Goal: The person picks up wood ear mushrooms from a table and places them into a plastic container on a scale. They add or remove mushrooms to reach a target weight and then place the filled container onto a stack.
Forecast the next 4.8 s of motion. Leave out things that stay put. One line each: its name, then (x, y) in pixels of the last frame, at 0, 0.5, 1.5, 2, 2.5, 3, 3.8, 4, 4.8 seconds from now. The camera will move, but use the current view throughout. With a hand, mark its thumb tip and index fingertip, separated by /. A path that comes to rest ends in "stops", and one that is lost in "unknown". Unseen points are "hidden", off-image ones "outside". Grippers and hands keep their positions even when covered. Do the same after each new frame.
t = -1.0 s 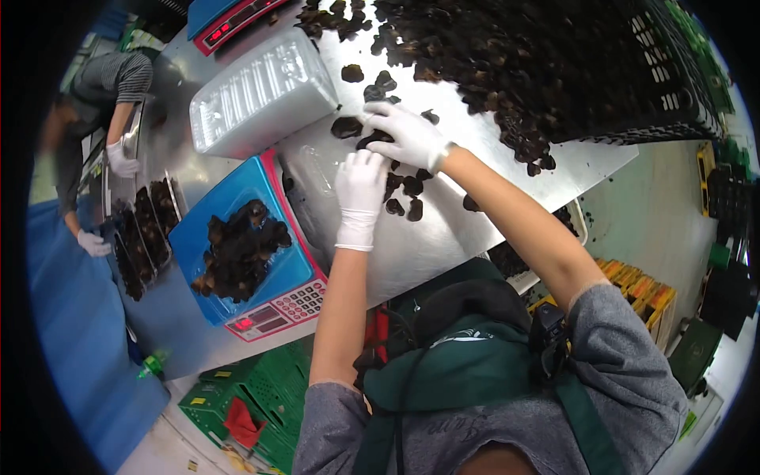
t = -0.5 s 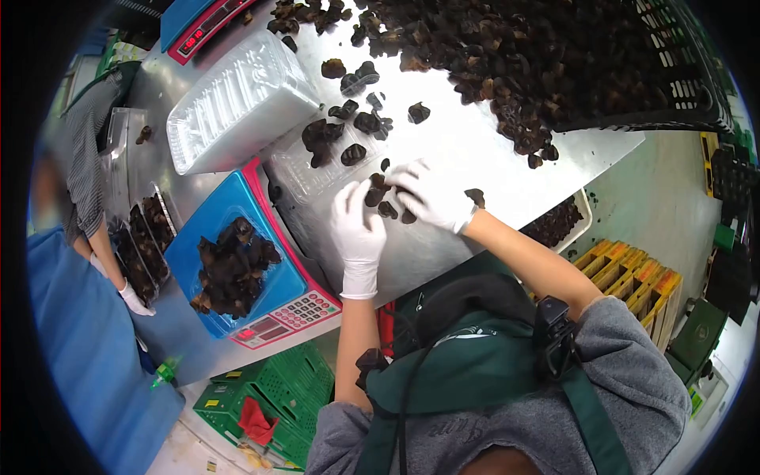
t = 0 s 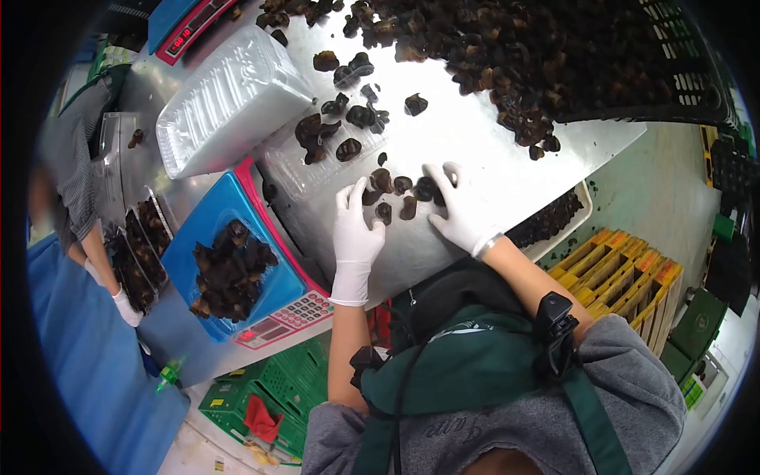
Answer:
clear plastic tray filled with wood ear mushrooms: (230, 272) (230, 272) (230, 272) (211, 284) (202, 304) (199, 327) (196, 322) (187, 332) (203, 343)
left hand: (374, 220)/(363, 177) (381, 216)/(366, 169) (194, 347)/(180, 339) (207, 332)/(207, 324) (210, 351)/(210, 344) (219, 363)/(220, 362) (187, 315)/(179, 309) (173, 349)/(166, 344) (240, 357)/(243, 361)
right hand: (436, 215)/(431, 166) (399, 218)/(397, 168) (283, 235)/(282, 224) (207, 232)/(216, 215) (179, 257)/(186, 242) (178, 300)/(180, 290) (342, 191)/(340, 191) (370, 184)/(366, 182) (177, 322)/(173, 317)

